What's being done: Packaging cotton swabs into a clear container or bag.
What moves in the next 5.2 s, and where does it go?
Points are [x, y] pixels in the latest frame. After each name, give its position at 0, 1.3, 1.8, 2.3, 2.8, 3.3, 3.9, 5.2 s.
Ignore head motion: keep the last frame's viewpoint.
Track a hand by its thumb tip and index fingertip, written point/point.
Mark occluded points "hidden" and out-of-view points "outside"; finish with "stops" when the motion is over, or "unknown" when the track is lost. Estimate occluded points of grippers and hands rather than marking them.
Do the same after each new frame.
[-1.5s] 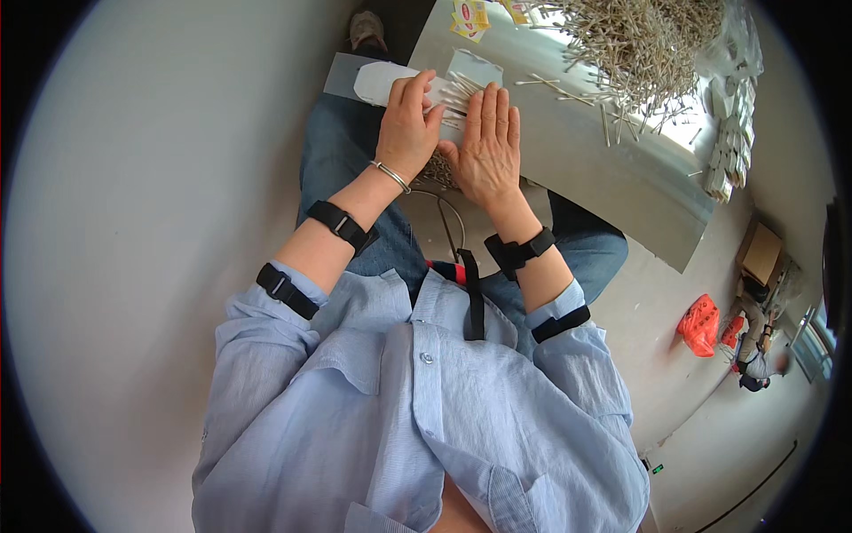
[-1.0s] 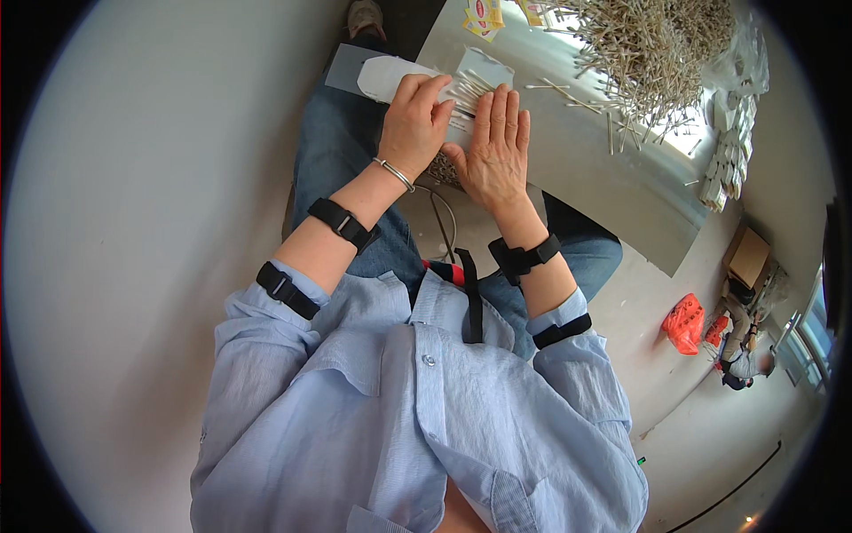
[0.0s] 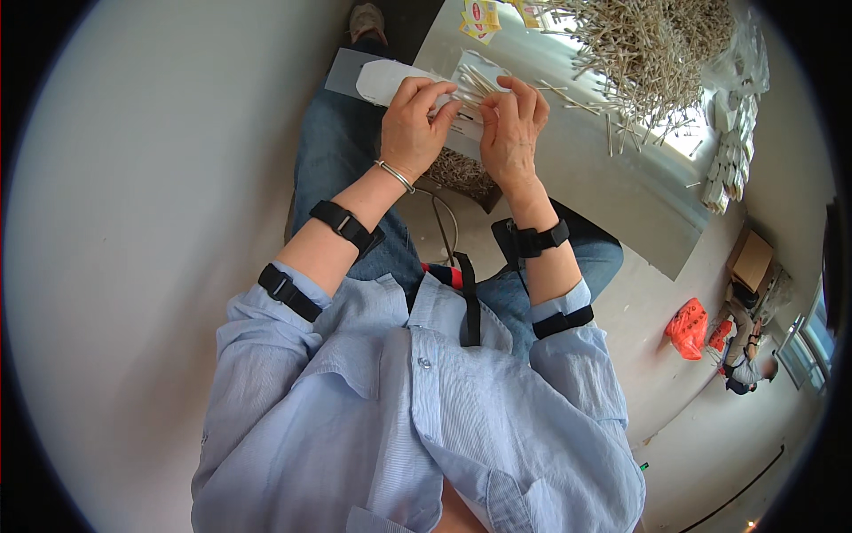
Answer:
left hand: [456, 106]/[451, 88] [475, 124]/[478, 125] [461, 115]/[464, 119] [449, 103]/[440, 87] [448, 125]/[447, 112] [460, 119]/[464, 100] [459, 121]/[458, 85] [451, 125]/[447, 70]
right hand: [483, 111]/[485, 101] [486, 138]/[490, 132] [479, 141]/[480, 136] [487, 110]/[490, 105] [481, 141]/[485, 136] [468, 134]/[474, 127] [492, 112]/[497, 109] [438, 158]/[465, 109]

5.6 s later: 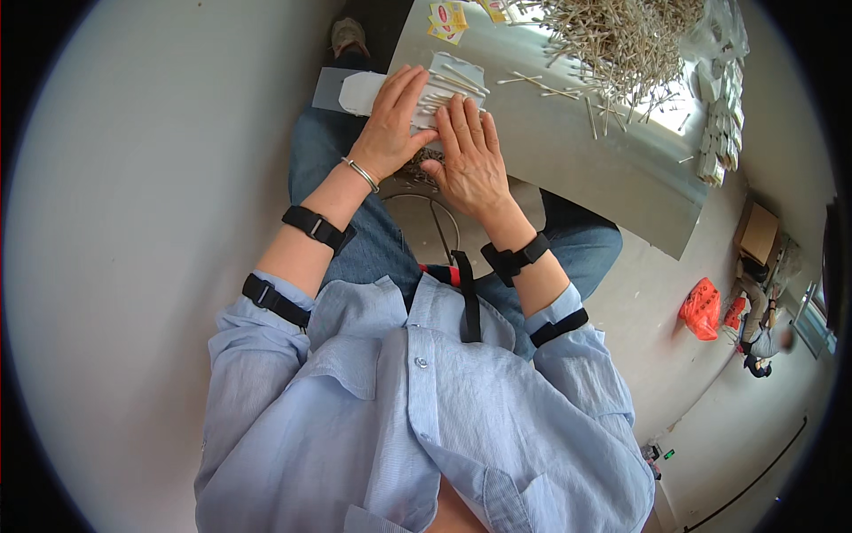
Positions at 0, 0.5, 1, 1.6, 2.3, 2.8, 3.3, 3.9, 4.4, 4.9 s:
bunch of cotton swabs: [450, 97] [449, 97] [452, 100] [460, 97] [452, 105] [448, 106] [453, 110] [447, 108] [441, 108] [436, 108]
left hand: [434, 133]/[427, 74] [432, 134]/[427, 71] [442, 134]/[431, 69] [451, 105]/[443, 64] [427, 94]/[431, 61] [430, 92]/[430, 59] [433, 92]/[430, 58] [419, 80]/[428, 52] [397, 77]/[425, 52] [410, 81]/[431, 55]
right hand: [423, 164]/[444, 113] [418, 164]/[440, 110] [487, 119]/[504, 88] [465, 117]/[487, 86] [470, 117]/[473, 89] [458, 119]/[458, 92] [492, 106]/[492, 82] [452, 111]/[476, 77] [432, 135]/[462, 85] unknown

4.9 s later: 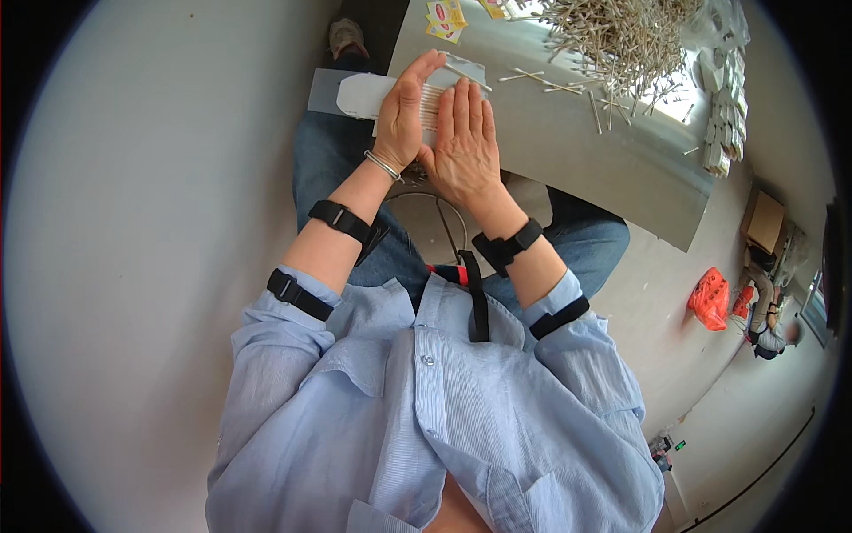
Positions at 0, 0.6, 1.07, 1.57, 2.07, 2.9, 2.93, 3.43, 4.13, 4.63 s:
left hand: [410, 82]/[430, 53] [404, 74]/[425, 47] [424, 152]/[434, 120] [425, 153]/[431, 119] [426, 146]/[432, 109] [433, 135]/[433, 107] [432, 137]/[434, 105] [433, 133]/[433, 93] [438, 109]/[434, 88] [440, 80]/[437, 75]

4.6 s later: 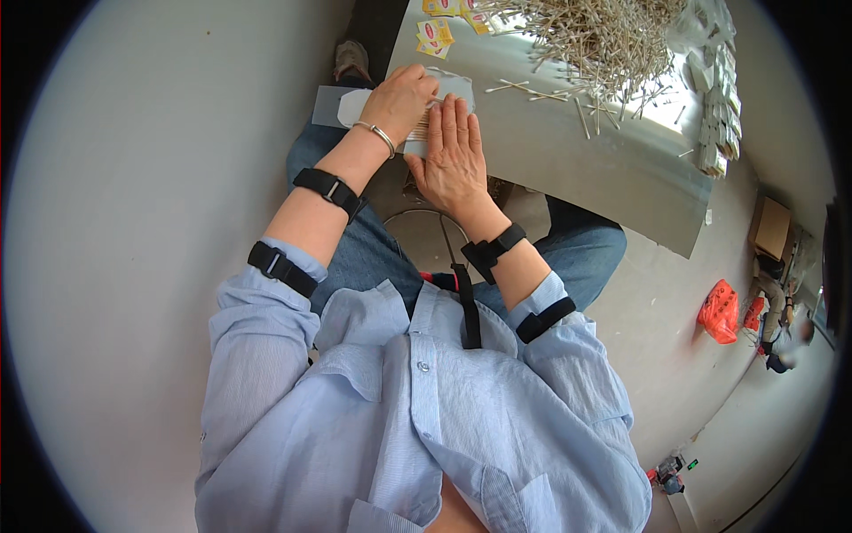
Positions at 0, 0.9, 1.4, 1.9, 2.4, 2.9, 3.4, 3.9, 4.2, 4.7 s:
left hand: [432, 96]/[430, 92] [414, 108]/[417, 80] [430, 114]/[432, 95] [430, 112]/[430, 104] [427, 112]/[429, 103] [428, 110]/[427, 97] [405, 110]/[413, 80] [404, 101]/[418, 77] [381, 93]/[402, 72] [412, 108]/[412, 72]
right hand: [409, 156]/[439, 106] [420, 155]/[437, 110] [422, 155]/[431, 111] [420, 154]/[436, 108] [440, 144]/[443, 107] [417, 162]/[438, 112] [414, 164]/[439, 114] [410, 163]/[438, 113] stops

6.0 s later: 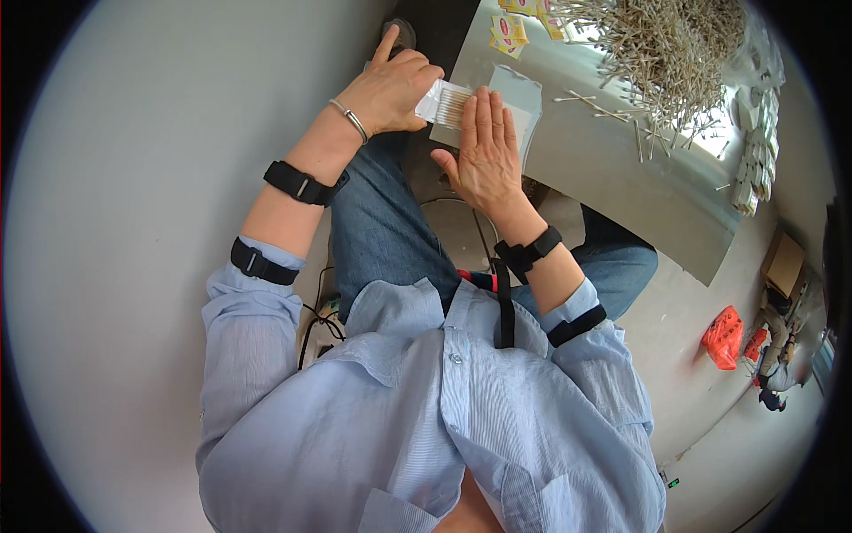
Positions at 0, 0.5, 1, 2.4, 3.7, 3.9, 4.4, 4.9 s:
yellow paper label: hidden hidden hidden hidden hidden hidden [463, 37] [480, 34]
left hand: [416, 117]/[436, 76] [423, 119]/[440, 77] [392, 66]/[389, 50] [425, 74]/[425, 94] stops

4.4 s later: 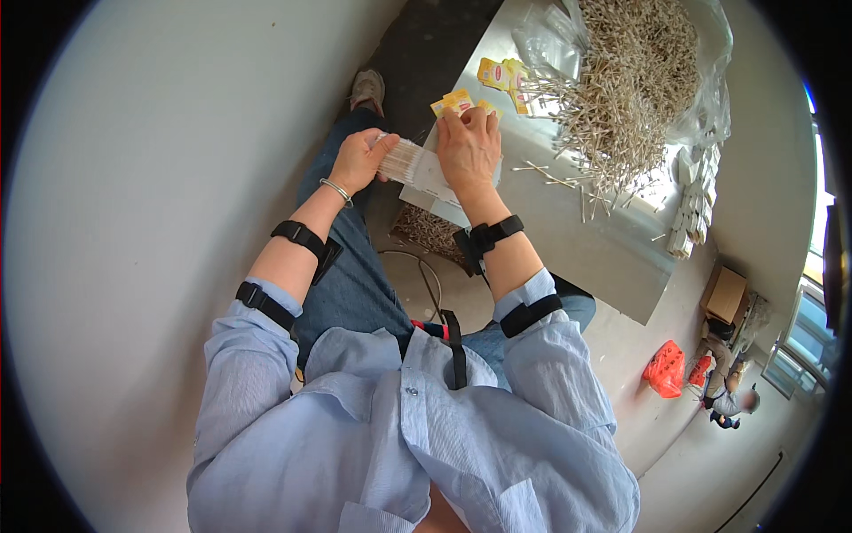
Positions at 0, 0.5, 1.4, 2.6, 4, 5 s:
yellow paper label: [459, 103] [464, 111] [420, 166] [425, 163] [417, 156] [392, 154]
yellow paper label: [443, 108] [463, 105] stops
right hand: [437, 128]/[451, 117] [463, 120]/[473, 111] [425, 163]/[433, 152] [430, 159]/[444, 146] [422, 155]/[435, 142] [412, 148]/[413, 131]

